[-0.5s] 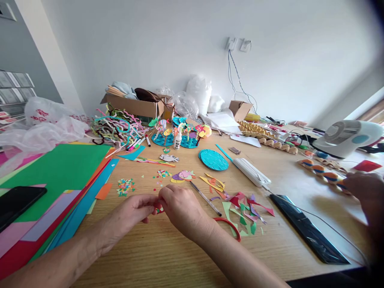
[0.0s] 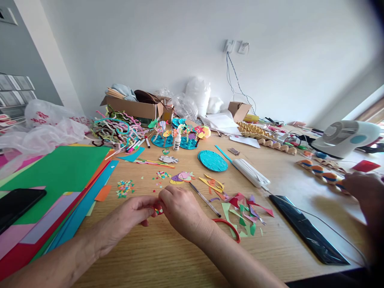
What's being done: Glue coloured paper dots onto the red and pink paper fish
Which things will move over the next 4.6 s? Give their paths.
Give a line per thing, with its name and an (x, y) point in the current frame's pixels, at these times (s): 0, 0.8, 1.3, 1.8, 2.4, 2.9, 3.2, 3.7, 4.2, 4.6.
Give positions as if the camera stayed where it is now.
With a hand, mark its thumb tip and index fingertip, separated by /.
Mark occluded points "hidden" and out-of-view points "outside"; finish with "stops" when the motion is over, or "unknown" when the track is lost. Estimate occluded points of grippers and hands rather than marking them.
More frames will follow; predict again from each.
left hand: (160, 209)/(170, 208) (158, 202)/(158, 208) (161, 203)/(159, 209) (156, 205)/(156, 208) (144, 213)/(154, 217) (143, 213)/(154, 217) (144, 213)/(155, 217) (143, 213)/(154, 217) (141, 213)/(154, 216) (139, 214)/(155, 215)
right hand: (163, 202)/(162, 204) (166, 206)/(164, 206) (166, 204)/(164, 207) (173, 197)/(170, 202) (168, 203)/(167, 206) (167, 204)/(167, 206) (167, 204)/(167, 205) (165, 205)/(166, 205) (170, 201)/(166, 205) (169, 203)/(164, 207)

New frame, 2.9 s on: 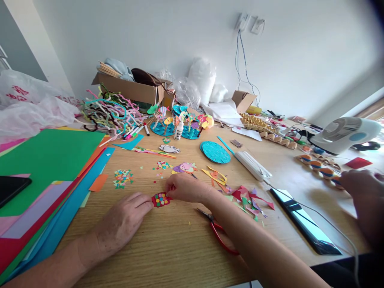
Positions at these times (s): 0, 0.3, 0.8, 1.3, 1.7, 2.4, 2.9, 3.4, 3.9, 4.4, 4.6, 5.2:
red paper fish with coloured dots: (160, 200) (160, 200) (159, 201) (160, 200) (161, 200) (161, 200) (161, 200) (164, 200) (167, 199) (172, 197) stops
left hand: (144, 206)/(155, 210) (144, 205)/(155, 209) (143, 205)/(155, 209) (141, 206)/(155, 208) (139, 206)/(156, 207) (139, 207)/(155, 208) (140, 207)/(156, 207) (139, 206)/(156, 206) (153, 191)/(164, 201) (163, 191)/(169, 202) stops

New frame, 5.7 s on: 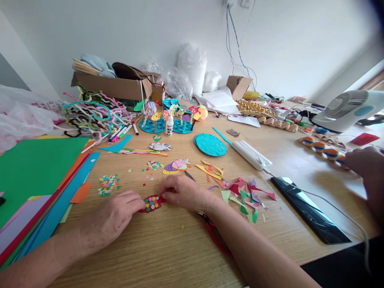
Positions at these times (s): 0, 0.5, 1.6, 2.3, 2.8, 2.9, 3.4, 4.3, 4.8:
left hand: (130, 207)/(145, 215) (124, 213)/(141, 218) (123, 211)/(136, 217) (125, 212)/(137, 219) stops
right hand: (166, 195)/(159, 199) (171, 185)/(165, 187) (155, 175)/(153, 178) (154, 178)/(153, 179) (148, 178)/(153, 178) (148, 179)/(153, 178) (160, 173)/(157, 174) (151, 174)/(149, 176) (150, 175)/(148, 177)

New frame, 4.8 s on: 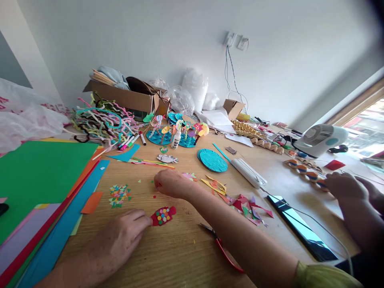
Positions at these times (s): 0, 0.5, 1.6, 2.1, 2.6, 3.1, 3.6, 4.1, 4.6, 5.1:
left hand: (141, 225)/(151, 234) (140, 225)/(150, 233) (155, 181)/(162, 185) (160, 177)/(160, 183) (155, 175)/(156, 181) (156, 180)/(157, 184) (160, 184)/(158, 189) (154, 185)/(159, 191) (166, 179)/(163, 185) (174, 185)/(170, 188)
right hand: (161, 186)/(158, 189) (161, 183)/(157, 184) (175, 182)/(168, 182) (174, 182)/(170, 185) (175, 181)/(172, 186) (177, 183)/(173, 187) (176, 183)/(173, 187) (176, 182)/(172, 187) (174, 184)/(170, 185) (171, 188)/(170, 190)

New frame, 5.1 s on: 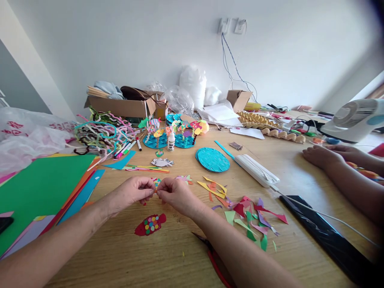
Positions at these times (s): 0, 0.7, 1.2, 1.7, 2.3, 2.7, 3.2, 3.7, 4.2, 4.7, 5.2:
left hand: (158, 192)/(156, 195) (152, 191)/(152, 192) (153, 192)/(153, 195) (155, 194)/(154, 196) (131, 232)/(137, 242) (127, 234)/(143, 240) (125, 238)/(143, 242) stops
right hand: (160, 194)/(158, 197) (163, 190)/(158, 194) (157, 192)/(156, 195) (158, 195)/(157, 197) (169, 210)/(166, 213) (163, 225)/(161, 226) (161, 223)/(160, 226) (162, 223)/(161, 227) (160, 223)/(161, 225) (163, 223)/(156, 227) (161, 223)/(156, 226)

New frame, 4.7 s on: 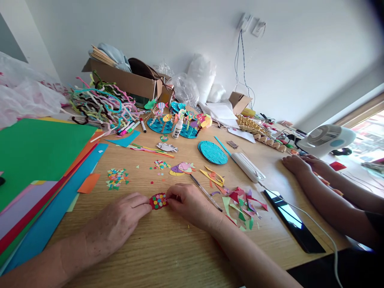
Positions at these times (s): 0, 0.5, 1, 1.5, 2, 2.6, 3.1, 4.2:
red paper fish with coloured dots: (158, 201) (158, 201) (159, 201) (158, 201) (159, 201) (159, 201) (157, 201) (165, 190)
left hand: (136, 211)/(154, 214) (135, 210)/(155, 213) (134, 210)/(155, 214) (134, 210)/(154, 213) (135, 210)/(153, 214) (134, 210)/(154, 213) (138, 205)/(148, 200) (159, 194)/(157, 194)
right hand: (171, 200)/(165, 203) (169, 200)/(163, 203) (170, 199)/(164, 202) (170, 199)/(163, 202) (170, 199)/(164, 201) (173, 198)/(167, 200) (174, 198)/(168, 195) (177, 195)/(173, 188)

